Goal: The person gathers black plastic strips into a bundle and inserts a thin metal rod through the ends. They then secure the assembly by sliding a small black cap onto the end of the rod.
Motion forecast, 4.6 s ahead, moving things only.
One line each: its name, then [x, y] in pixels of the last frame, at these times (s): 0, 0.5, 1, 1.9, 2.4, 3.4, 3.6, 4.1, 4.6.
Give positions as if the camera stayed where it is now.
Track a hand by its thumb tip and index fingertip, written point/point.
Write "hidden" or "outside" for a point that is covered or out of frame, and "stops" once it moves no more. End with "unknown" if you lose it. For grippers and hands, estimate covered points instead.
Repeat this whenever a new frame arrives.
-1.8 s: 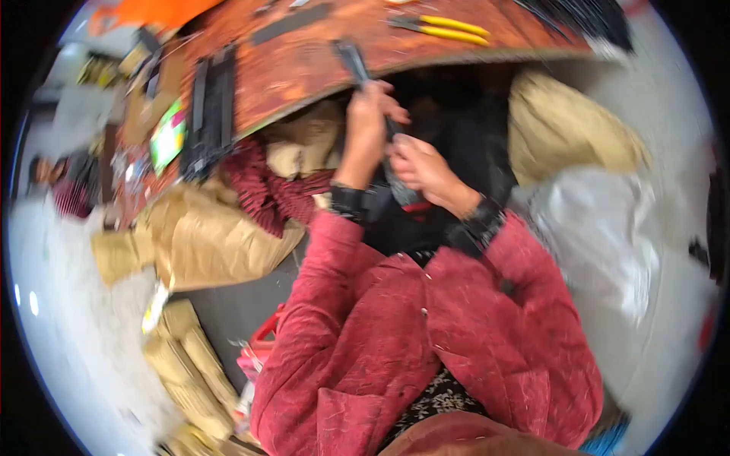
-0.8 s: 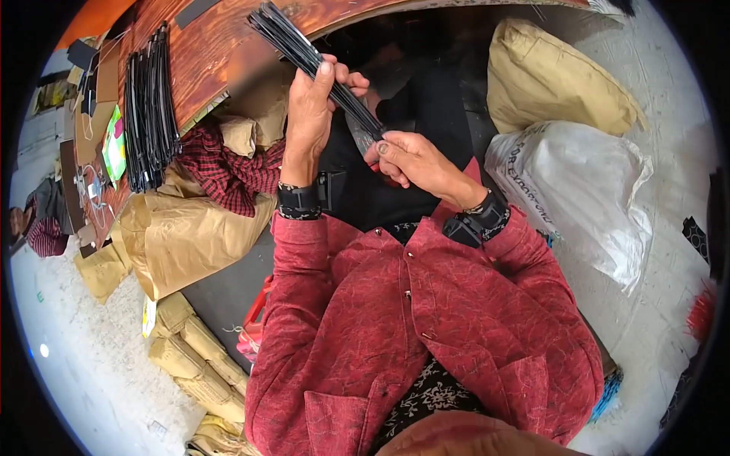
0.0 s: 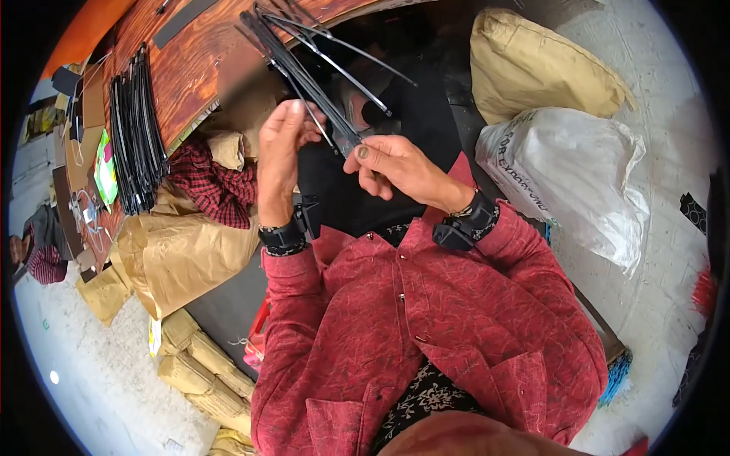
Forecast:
bundle of black plastic strips: [308, 82] [317, 83] [309, 90] [306, 93] [309, 100] [251, 131] [289, 119] [315, 90] [298, 101]
left hand: [292, 103]/[310, 105] [291, 100]/[284, 95] [320, 113]/[321, 109] [323, 107]/[326, 114] [318, 103]/[321, 107] [282, 135]/[297, 126] [305, 120]/[318, 107] [347, 124]/[357, 107] [283, 88]/[291, 62]
right hand: [356, 153]/[350, 178] [366, 150]/[356, 175] [364, 168]/[363, 186] [371, 162]/[366, 179] [369, 164]/[364, 176] [402, 139]/[390, 151] [388, 155]/[381, 165] [378, 170]/[368, 175] [380, 176]/[376, 183]

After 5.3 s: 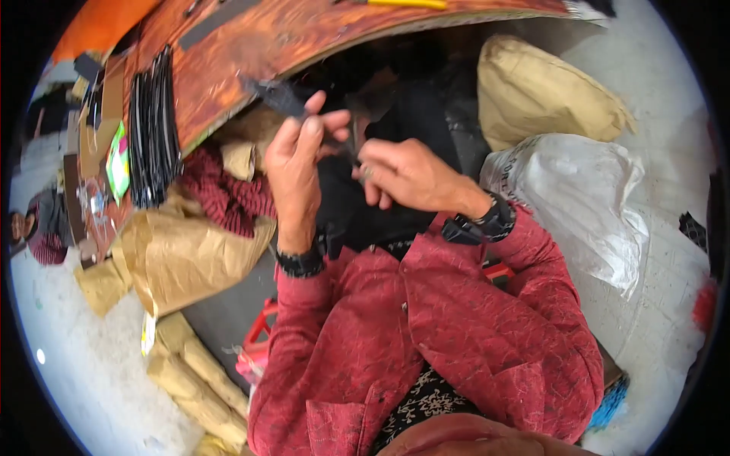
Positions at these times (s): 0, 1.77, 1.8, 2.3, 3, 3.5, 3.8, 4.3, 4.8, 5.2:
bundle of black plastic strips: [308, 114] [311, 158] [311, 157] [310, 159] [285, 145] [291, 126] [293, 128] [298, 133] [306, 134] [310, 133]
single black plastic strip: hidden outside outside outside [301, 72] [301, 107] hidden hidden hidden hidden
left hand: [313, 119]/[318, 100] [302, 153]/[312, 139] [300, 154]/[311, 140] [301, 156]/[309, 142] [279, 140]/[291, 120] [292, 121]/[300, 106] [287, 123]/[298, 111] [295, 130]/[300, 118] [306, 132]/[313, 121] [310, 132]/[316, 124]
right hand: [368, 163]/[365, 170] outside outside outside [392, 63]/[387, 78] [366, 135]/[367, 135] [369, 147]/[372, 147] [357, 160]/[364, 158] [350, 148]/[359, 149] [354, 149]/[365, 151]

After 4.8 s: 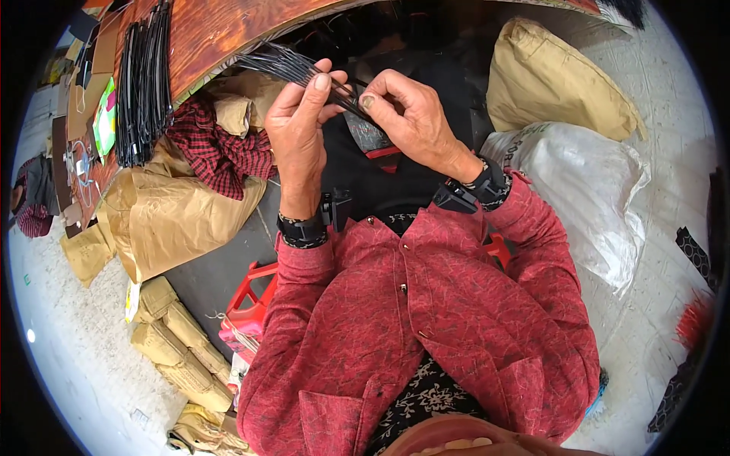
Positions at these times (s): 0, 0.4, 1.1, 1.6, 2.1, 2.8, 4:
bundle of black plastic strips: [317, 80] [321, 80] [320, 98] [319, 88] [320, 81] [322, 78] [352, 78]
left hand: [318, 77]/[326, 68] [322, 78]/[329, 71] [319, 93]/[324, 78] [318, 85]/[324, 79] [326, 88]/[334, 91] [314, 85]/[324, 82] [375, 127]/[381, 143]
right hand: [365, 100]/[374, 102] [368, 102]/[379, 106] [418, 56]/[420, 62] [367, 111]/[367, 115] [367, 116]/[371, 120] [362, 112]/[370, 115] [388, 108]/[391, 112]

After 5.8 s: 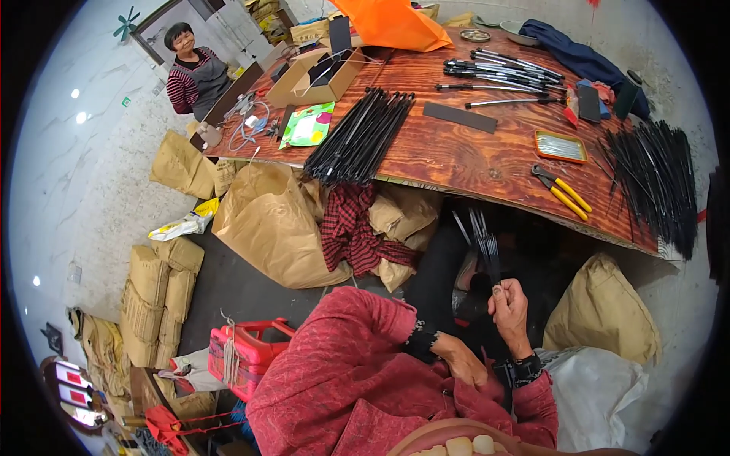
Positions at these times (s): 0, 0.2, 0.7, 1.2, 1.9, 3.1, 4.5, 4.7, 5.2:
bundle of black plastic strips: [488, 256] [480, 254] [483, 257] [474, 255] [472, 257] [463, 259] [471, 257] [465, 255] [470, 273]
left hand: [470, 403]/[469, 401] [470, 396]/[470, 398] [479, 398]/[469, 394] [476, 398]/[466, 398] [451, 347]/[451, 343] [412, 335]/[413, 333] [393, 309]/[396, 306] [415, 250]/[418, 245] [477, 243]/[491, 243]
right hand: [496, 287]/[495, 292] [492, 286]/[491, 291] [494, 290]/[493, 294] [487, 290]/[487, 294] [484, 292]/[485, 296] [476, 297]/[477, 300] [479, 295]/[480, 298] [476, 294]/[477, 297] [476, 301]/[478, 303]

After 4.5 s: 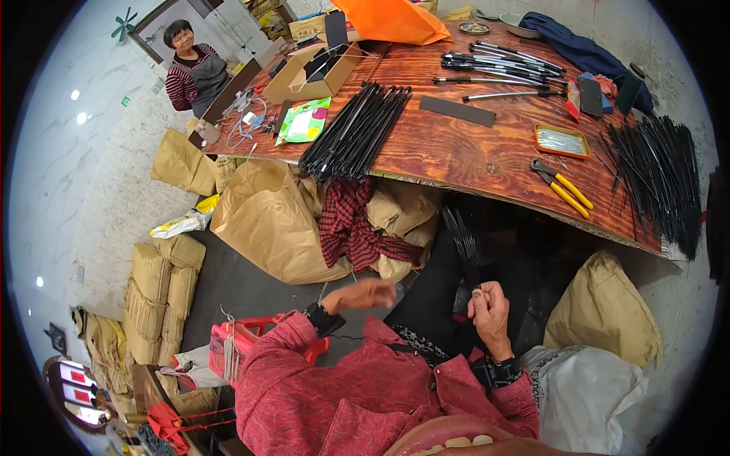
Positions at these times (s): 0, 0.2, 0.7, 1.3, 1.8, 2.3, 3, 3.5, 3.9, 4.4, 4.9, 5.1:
bundle of black plastic strips: [468, 253] [461, 251] [466, 271] [486, 278] [501, 253] [478, 256] [487, 201] [480, 203] [476, 196] [478, 203] [480, 186] [481, 182]
left hand: [389, 306]/[392, 303] [409, 246]/[413, 241] [472, 240]/[487, 239] [501, 263]/[516, 264] [457, 249]/[475, 225] [484, 286]/[498, 256] [495, 190]/[513, 176] [456, 192]/[470, 189] [476, 193]/[497, 177] [481, 189]/[497, 174] [485, 162]/[492, 164] [487, 161]/[492, 167]
right hand: [476, 293]/[477, 296] [473, 292]/[474, 295] [473, 299]/[475, 301] [487, 286]/[474, 294] [503, 271]/[495, 284] [494, 270]/[483, 284] [487, 251]/[482, 265] [481, 242]/[475, 248] [478, 243]/[474, 254] [472, 251]/[466, 262] [475, 234]/[467, 238] [478, 238]/[480, 233]

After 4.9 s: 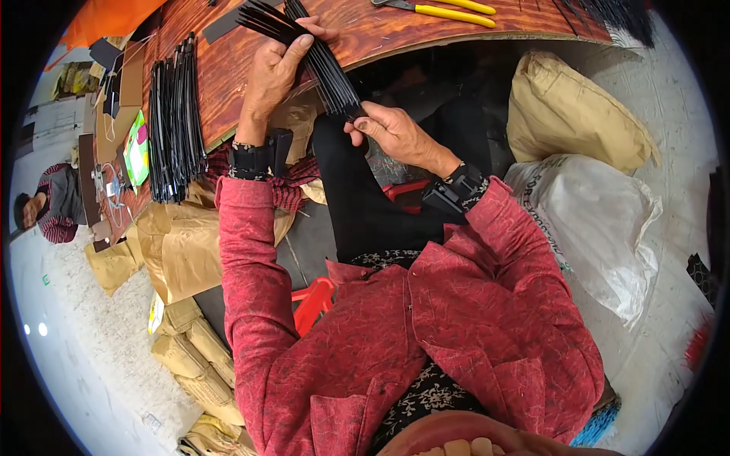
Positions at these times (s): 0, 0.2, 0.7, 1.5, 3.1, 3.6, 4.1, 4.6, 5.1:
bundle of black plastic strips: [325, 68] [324, 63] [328, 63] [322, 52] [329, 56] [324, 50] [332, 49] [324, 51] [323, 47]
left hand: [311, 39]/[325, 34] [312, 37]/[327, 36] [310, 47]/[313, 53] [283, 22]/outside [300, 13]/outside [304, 11]/outside [305, 12]/outside [285, 19]/[289, 3] [293, 15]/[295, 1]
right hand: [357, 123]/[354, 131] [365, 123]/[365, 116] [291, 40]/[294, 15] [298, 34]/[297, 15] [305, 40]/[308, 25] [310, 32]/[324, 18] [318, 35]/[323, 24] [298, 42]/[307, 29] outside

